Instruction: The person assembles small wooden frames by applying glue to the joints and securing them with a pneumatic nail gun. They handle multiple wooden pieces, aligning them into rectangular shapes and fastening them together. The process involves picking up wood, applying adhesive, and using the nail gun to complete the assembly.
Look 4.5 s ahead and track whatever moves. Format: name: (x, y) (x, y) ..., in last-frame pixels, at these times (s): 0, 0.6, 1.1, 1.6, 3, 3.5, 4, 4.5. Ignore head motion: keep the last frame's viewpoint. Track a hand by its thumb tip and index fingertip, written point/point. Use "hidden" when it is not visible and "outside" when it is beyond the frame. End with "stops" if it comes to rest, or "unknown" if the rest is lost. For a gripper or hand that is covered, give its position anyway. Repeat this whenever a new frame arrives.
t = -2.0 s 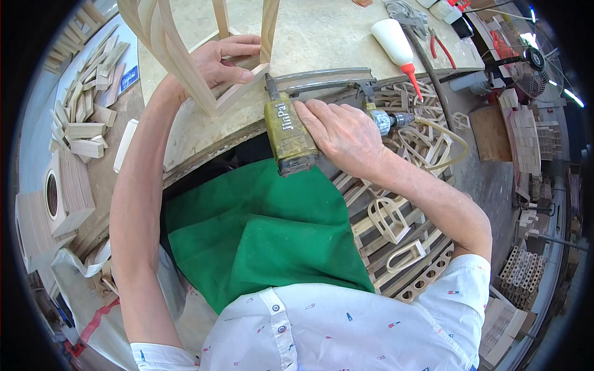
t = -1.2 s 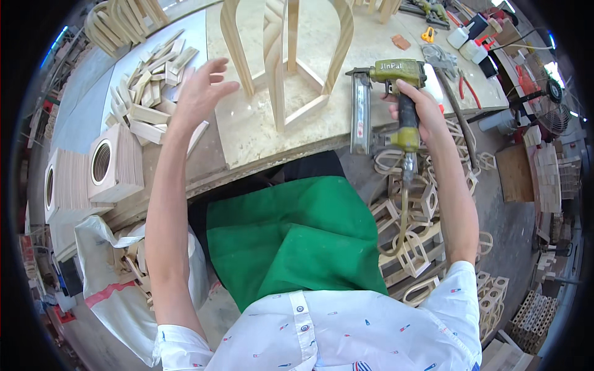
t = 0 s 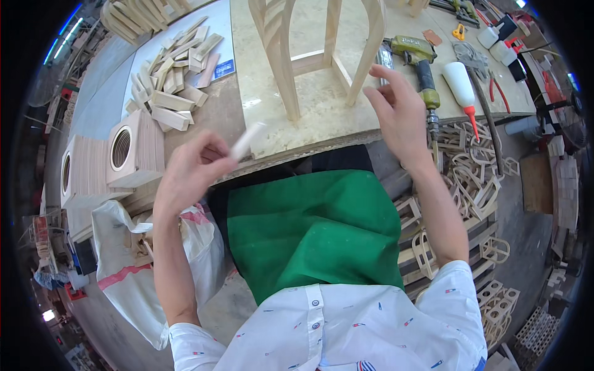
arched wooden frame: (316, 46) (301, 49) (296, 43) (295, 43) (306, 45) (298, 58) stops
green pneumatic nail gun: (413, 70) (413, 70) (413, 70) (413, 70) (409, 72) (397, 161) (362, 175) (361, 175)
short wooden slat: (247, 141) (326, 113) (323, 112) (320, 112) (336, 105) stops
left hand: (229, 164)/(223, 155) (282, 116)/(287, 89) (300, 124)/(304, 106) (305, 127)/(315, 104) (308, 124)/(318, 107) stops
right hand: (367, 92)/(373, 77) (344, 115)/(340, 109) (342, 114)/(340, 109) (332, 109)/(328, 103) (415, 62)/(416, 69) (410, 154)/(395, 152) (370, 168)/(357, 162) (365, 170)/(353, 166)

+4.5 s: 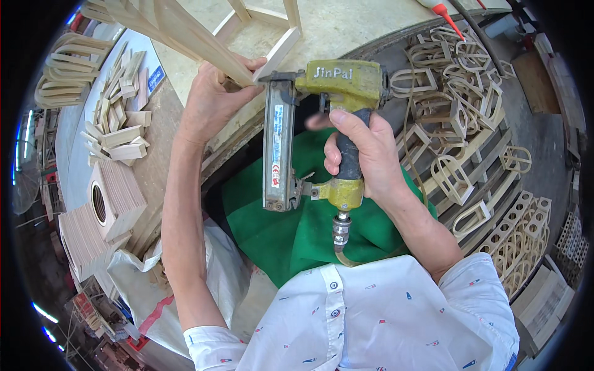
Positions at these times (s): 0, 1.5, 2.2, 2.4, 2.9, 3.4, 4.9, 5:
arched wooden frame: (213, 32) (198, 10) (195, 11) (197, 14) (214, 23) (213, 24) (208, 22) (208, 18)
green pneumatic nail gun: (329, 121) (375, 58) (372, 59) (388, 43) (366, 63) (358, 69) (355, 78) (354, 76)
left hand: (256, 89)/(260, 70) (283, 54)/(292, 23) stops
right hand: (335, 113)/(323, 114) (370, 49)/(355, 55) (370, 49)/(353, 56) (387, 38)/(369, 44) (388, 88)/(361, 43) (368, 88)/(348, 54) (360, 89)/(341, 60) (360, 88)/(342, 61)

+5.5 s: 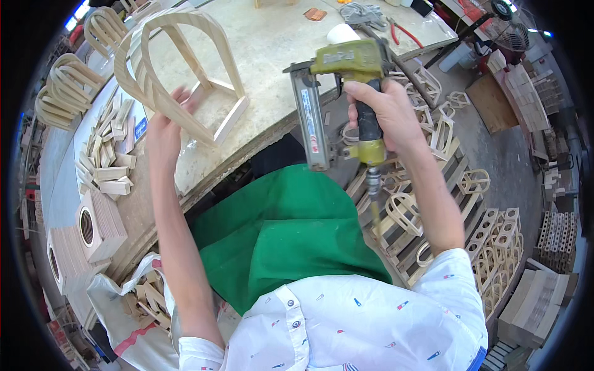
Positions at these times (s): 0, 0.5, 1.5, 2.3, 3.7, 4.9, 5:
arched wooden frame: (184, 76) (190, 86) (175, 66) (175, 66) (175, 66) (155, 89) (157, 86)
green pneumatic nail gun: (345, 97) (326, 136) (304, 131) (308, 125) (292, 59) (287, 63) (287, 63)
short wooden slat: (232, 121) (244, 111) (218, 104) (218, 104) (218, 104) hidden hidden
left hand: (186, 102)/(180, 88) (246, 140)/(203, 121) (287, 166)/(283, 147) (293, 162)/(274, 122) (116, 79)/(137, 72) (140, 134)/(134, 121) (140, 131)/(131, 115)
right hand: (348, 85)/(349, 94) (341, 118)/(336, 128) (316, 116)/(311, 126) (320, 111)/(315, 121) (303, 57)/(304, 60) (308, 29)/(312, 26) (347, 36)/(356, 26)

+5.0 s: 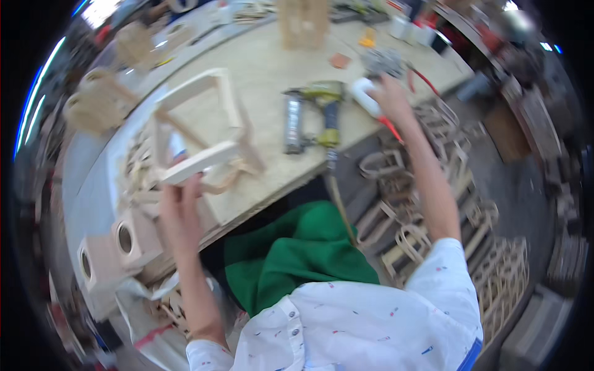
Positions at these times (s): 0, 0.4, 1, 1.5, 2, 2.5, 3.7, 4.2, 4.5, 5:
arched wooden frame: (204, 134) (229, 128) (240, 142) (255, 146) (256, 152) (256, 152) (244, 154) (240, 154) (233, 151) (228, 152)
white glue bottle with red nozzle: (368, 99) (391, 83) (184, 30) (177, 53) (179, 64) (179, 59) (257, 7) (279, 6) (320, 18) (332, 25)
left hand: (193, 176)/(182, 158) (200, 171)/(191, 154) (192, 180)/(191, 165) (198, 180)/(199, 162) (199, 184)/(200, 164) (200, 184)/(201, 165) (199, 187)/(198, 171) (196, 187)/(196, 172) (192, 188)/(192, 171) (191, 187)/(190, 169)
right hand: (369, 90)/(378, 79) (382, 80)/(384, 69) outside (181, 24)/(179, 22) (179, 36)/(180, 39) (180, 30)/(180, 35) outside outside (325, 1)/outside (339, 9)/(331, 2)

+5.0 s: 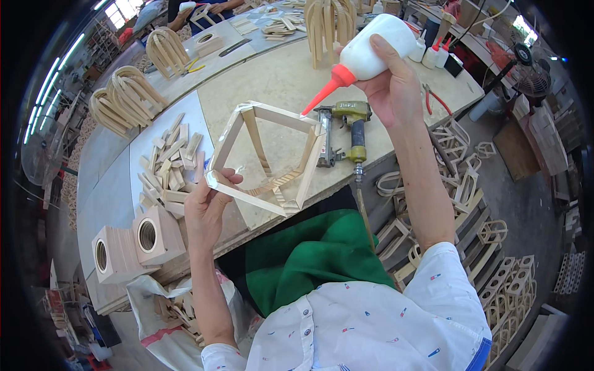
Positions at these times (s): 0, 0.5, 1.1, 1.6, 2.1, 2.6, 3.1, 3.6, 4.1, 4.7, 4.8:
arched wooden frame: (265, 160) (262, 158) (263, 158) (262, 149) (262, 149) (264, 146) (270, 147) (254, 146) (245, 143) (256, 139) (257, 139)
white glue bottle with red nozzle: (371, 53) (381, 63) (386, 51) (373, 81) (382, 75) (383, 61) (352, 71) (402, 103) (398, 108) (394, 114) (394, 114)
left hand: (230, 188)/(230, 171) (229, 187)/(229, 173) (229, 188)/(229, 174) (233, 178)/(230, 164) (232, 180)/(228, 166) (240, 182)/(234, 170) (246, 180)/(240, 169) (233, 185)/(228, 174) (244, 173)/(232, 177) (160, 227)/(150, 223) (162, 228)/(155, 224)
right hand: (378, 40)/(368, 31) (388, 52)/(373, 42) (396, 25)/(384, 28) (391, 64)/(363, 48) (399, 61)/(374, 49) (402, 46)/(379, 36) (369, 55)/(348, 45) (395, 99)/(398, 95) (362, 128)/(360, 103) (297, 152)/(291, 147) (295, 153)/(290, 148)

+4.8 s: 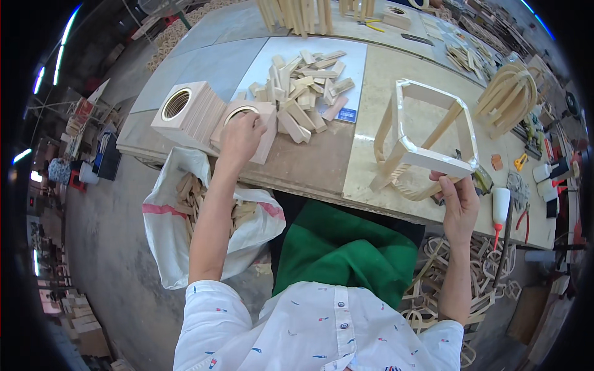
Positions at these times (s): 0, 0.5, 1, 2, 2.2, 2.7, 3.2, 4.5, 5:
arched wooden frame: (425, 139) (419, 135) (417, 156) (434, 164) (434, 164) (433, 164) (447, 164) (440, 177) (440, 181)
green pneumatic nail gun: (478, 181) (478, 181) (478, 181) (478, 181) (478, 181) (478, 181) (478, 181) (548, 232) (543, 226)
square wooden plate with round hole: (246, 120) (395, 57) (457, 119) (462, 126) (461, 128) (460, 127) (453, 123) (455, 128) (454, 129)
left hand: (263, 127)/(257, 117) (367, 87)/(392, 70) (431, 139)/(449, 134) (449, 158)/(458, 140) (449, 160)/(458, 144) (447, 160)/(458, 144) (436, 157)/(450, 142) (457, 166)/(464, 149) (457, 167)/(462, 151)
right hand: (445, 178)/(442, 169) (436, 168)/(439, 165) (434, 170)/(441, 168) (430, 172)/(437, 175) (429, 175)/(436, 178) (428, 176)/(435, 175) (469, 171)/(466, 163) (548, 201)/(544, 218) (545, 200)/(541, 215)

